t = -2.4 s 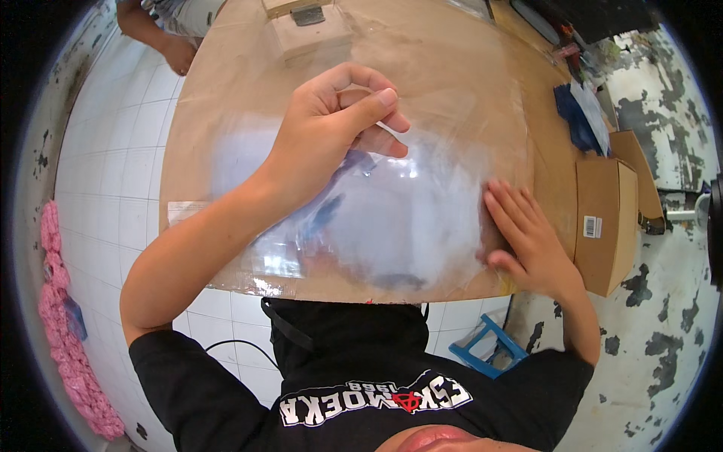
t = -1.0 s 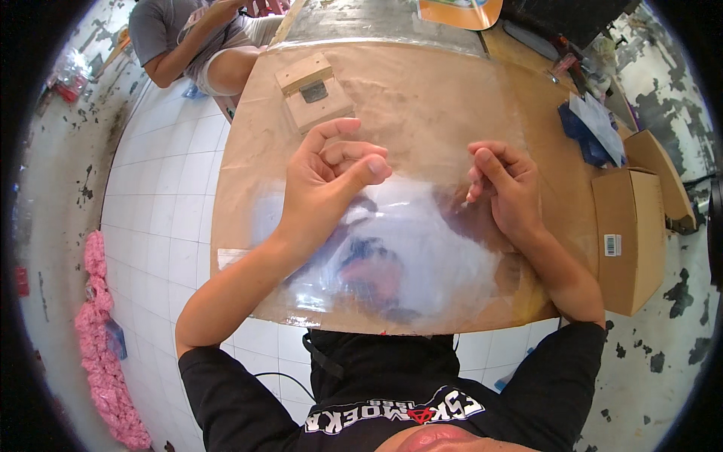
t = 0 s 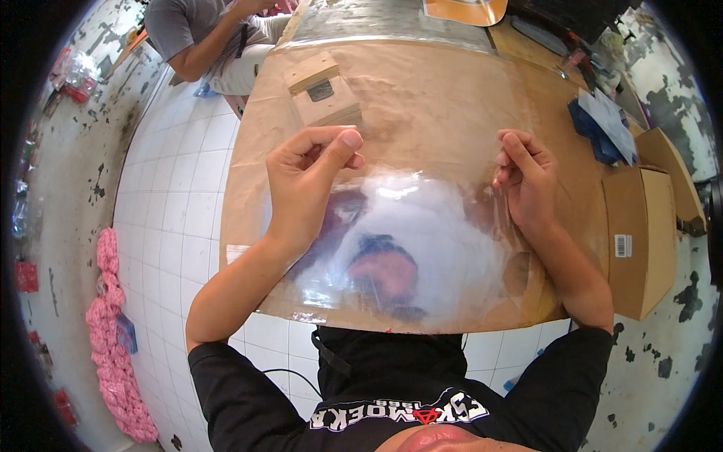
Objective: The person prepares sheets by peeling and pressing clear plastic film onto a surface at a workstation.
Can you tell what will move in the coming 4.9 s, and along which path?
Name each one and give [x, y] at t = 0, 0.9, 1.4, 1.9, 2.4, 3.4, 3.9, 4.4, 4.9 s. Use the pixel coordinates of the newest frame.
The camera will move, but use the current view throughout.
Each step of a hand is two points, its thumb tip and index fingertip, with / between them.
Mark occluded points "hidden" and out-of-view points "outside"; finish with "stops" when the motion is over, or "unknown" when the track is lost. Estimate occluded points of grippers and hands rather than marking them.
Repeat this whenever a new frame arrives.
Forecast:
clear plastic film sheet: [427, 175] [439, 179] [438, 181] [438, 180] [444, 191] [445, 195] [437, 187] [448, 190] [432, 191]
left hand: [346, 134]/[354, 136] [351, 152]/[374, 142] [349, 154]/[373, 147] [368, 147]/[376, 145] [392, 165]/[391, 171] [396, 172]/[386, 186] [373, 152]/[372, 176] [389, 162]/[390, 183] [372, 141]/[385, 163]
right hand: [510, 137]/[499, 138] [506, 140]/[495, 139] [507, 141]/[496, 141] [510, 142]/[497, 141] [504, 149]/[492, 148] [502, 152]/[491, 150] [512, 144]/[500, 145] [515, 140]/[503, 141] [486, 160]/[475, 165]

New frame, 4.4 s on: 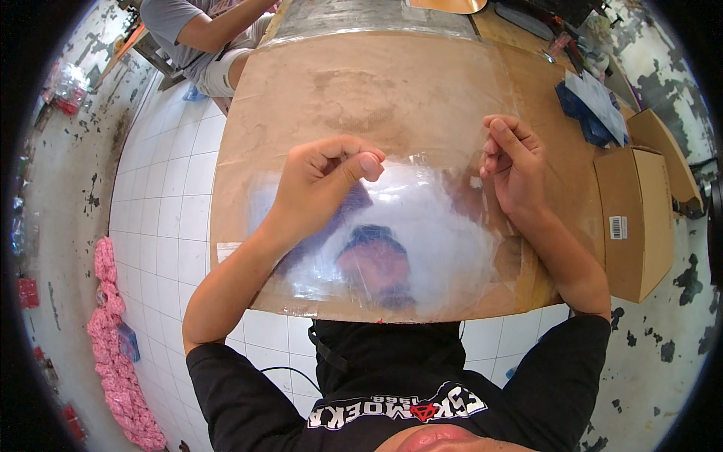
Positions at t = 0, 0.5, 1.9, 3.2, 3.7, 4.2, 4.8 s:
clear plastic film sheet: [432, 175] [415, 177] [408, 179] [315, 125] stops
left hand: [370, 150]/[373, 171] [350, 130]/[366, 151] [355, 140]/[361, 146] [254, 114]/[259, 138] [255, 113]/[261, 137] [253, 111]/[259, 134] [250, 119]/[255, 134]
right hand: [499, 122]/[487, 124] [470, 143]/[459, 150] [472, 145]/[459, 151] [339, 69]/[349, 84] [343, 67]/[352, 83] [345, 61]/[352, 82] [349, 68]/[352, 81]

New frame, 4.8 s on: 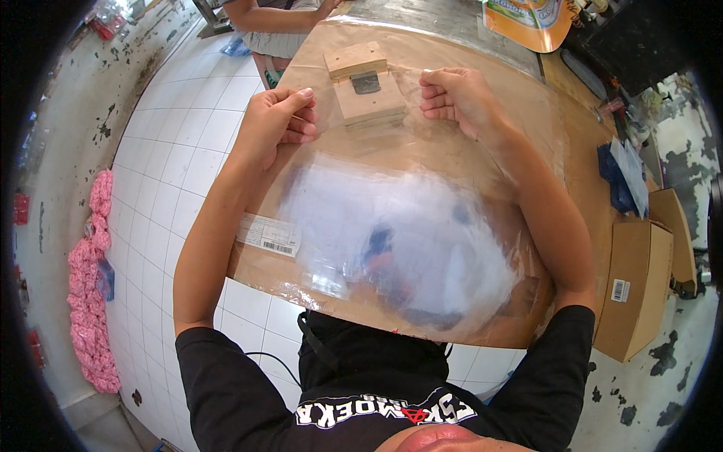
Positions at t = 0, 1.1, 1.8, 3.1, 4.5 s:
clear plastic film sheet: [371, 116] [370, 114] [439, 124] hidden hidden
left hand: [311, 89]/[310, 107] [304, 90]/[306, 98] [390, 173]/[400, 152] [429, 191]/[446, 174] [450, 203]/[442, 131]
right hand: [425, 72]/[423, 84] [429, 68]/[425, 82] [481, 61]/[472, 73] [491, 205]/[486, 188] [490, 216]/[489, 198]

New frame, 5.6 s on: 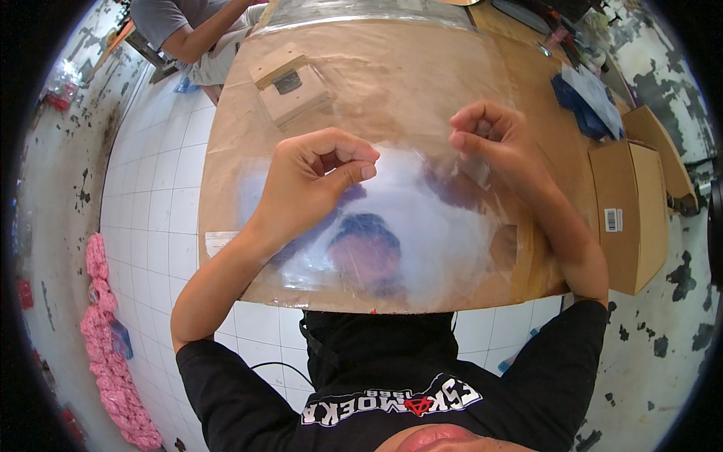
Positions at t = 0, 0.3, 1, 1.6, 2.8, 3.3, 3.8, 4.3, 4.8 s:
clear plastic film sheet: [416, 179] [407, 173] [396, 175] [389, 160] [404, 164] [399, 154] [398, 153] [398, 150] [404, 150]
left hand: [369, 167]/[372, 160] [359, 151]/[357, 145] [348, 131]/[345, 111] [317, 107]/[320, 111] [353, 130]/[340, 100] [328, 115]/[320, 99] [332, 121]/[336, 120] [331, 119]/[335, 122] [334, 123]/[338, 126]
right hand: [454, 139]/[454, 127] [452, 146]/[450, 134] [448, 157]/[445, 152] [457, 128]/[454, 130] [463, 119]/[455, 116] [471, 113]/[460, 112] [467, 115]/[455, 113] [470, 115]/[459, 119] [475, 110]/[467, 108]

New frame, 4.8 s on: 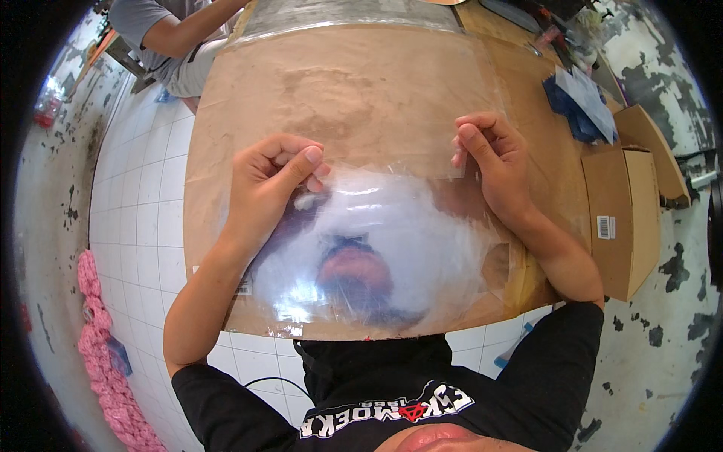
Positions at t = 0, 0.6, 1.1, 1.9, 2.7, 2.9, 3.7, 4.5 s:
clear plastic film sheet: [390, 175] [384, 180] [386, 180] [388, 177] [384, 179] [392, 176] [301, 133] [293, 124]
left hand: [314, 150]/[318, 152] [306, 148]/[312, 148] [310, 146]/[320, 148] [310, 149]/[317, 154] [310, 150]/[316, 146] [317, 152]/[321, 153] [241, 127]/[246, 148] [229, 114]/[235, 136]
right hand: [466, 128]/[457, 125] [475, 135]/[459, 108] [457, 144]/[445, 141] [473, 128]/[461, 126] [464, 136]/[451, 137] [480, 120]/[456, 131] [343, 71]/[356, 89] [327, 56]/[338, 74]

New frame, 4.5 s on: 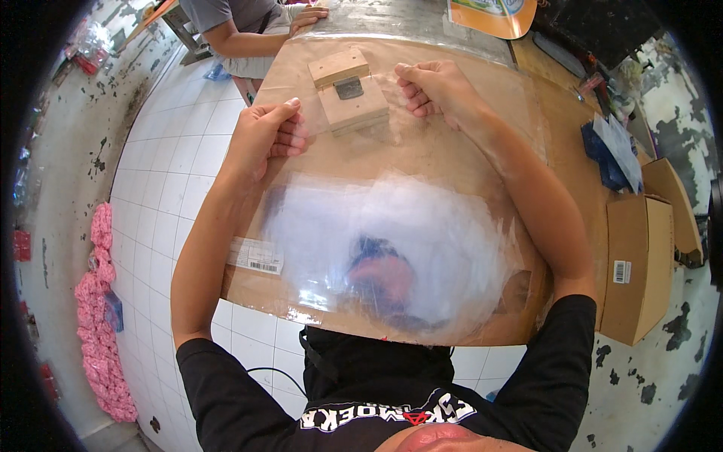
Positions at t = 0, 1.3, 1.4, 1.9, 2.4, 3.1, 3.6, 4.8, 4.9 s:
clear plastic film sheet: [355, 122] [355, 121] [355, 121] [355, 120] [379, 110] hidden hidden hidden hidden
clear plastic film sheet: hidden hidden hidden hidden hidden [423, 230] [429, 217] [451, 201] [450, 204]
left hand: [297, 99]/[298, 121] [292, 98]/[295, 116] [292, 98]/[295, 115] [291, 99]/[295, 113] [281, 93]/[279, 97] [400, 238]/[406, 177] [414, 232]/[424, 185] [404, 183]/[403, 165] [407, 190]/[409, 166]
right hand: [397, 66]/[403, 86] [406, 67]/[406, 83] [405, 66]/[405, 82] [408, 66]/[407, 81] [431, 46]/[429, 53] [454, 257]/[452, 197] [457, 235]/[452, 182] [507, 149]/[501, 148] [501, 153]/[494, 152]

